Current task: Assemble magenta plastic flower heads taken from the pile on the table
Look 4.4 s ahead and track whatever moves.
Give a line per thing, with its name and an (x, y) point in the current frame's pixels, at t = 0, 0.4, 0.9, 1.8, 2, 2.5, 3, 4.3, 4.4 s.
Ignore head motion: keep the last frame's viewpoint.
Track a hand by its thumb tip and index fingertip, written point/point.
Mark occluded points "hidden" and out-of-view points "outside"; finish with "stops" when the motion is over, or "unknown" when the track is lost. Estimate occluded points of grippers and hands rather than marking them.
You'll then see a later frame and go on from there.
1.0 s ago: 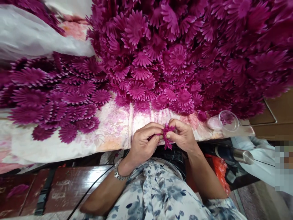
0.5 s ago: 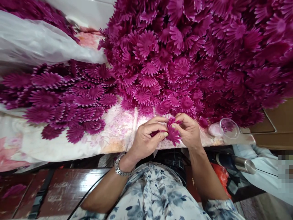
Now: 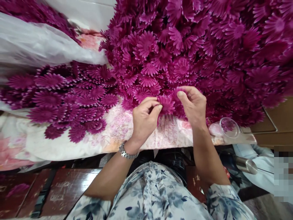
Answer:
magenta plastic flower head: (166, 105) (161, 115) (142, 123) (148, 122) (153, 125) (152, 119) (158, 125) (166, 129) (165, 129)
magenta plastic petal layer: hidden hidden hidden hidden hidden (172, 111) (162, 110) stops
left hand: (161, 107)/(162, 110) (157, 117)/(159, 119) (138, 125)/(135, 124) (147, 123)/(142, 124) (153, 126)/(150, 128) (152, 121)/(148, 126) (155, 128)/(154, 129) (148, 127)/(149, 124) (153, 131)/(153, 127)
right hand: (179, 94)/(179, 91) (180, 109)/(176, 104) (154, 121)/(148, 116) (160, 121)/(158, 114) (157, 129)/(158, 126) (176, 108)/(175, 107) (158, 128)/(160, 128) (158, 130)/(170, 137) (157, 133)/(170, 137)

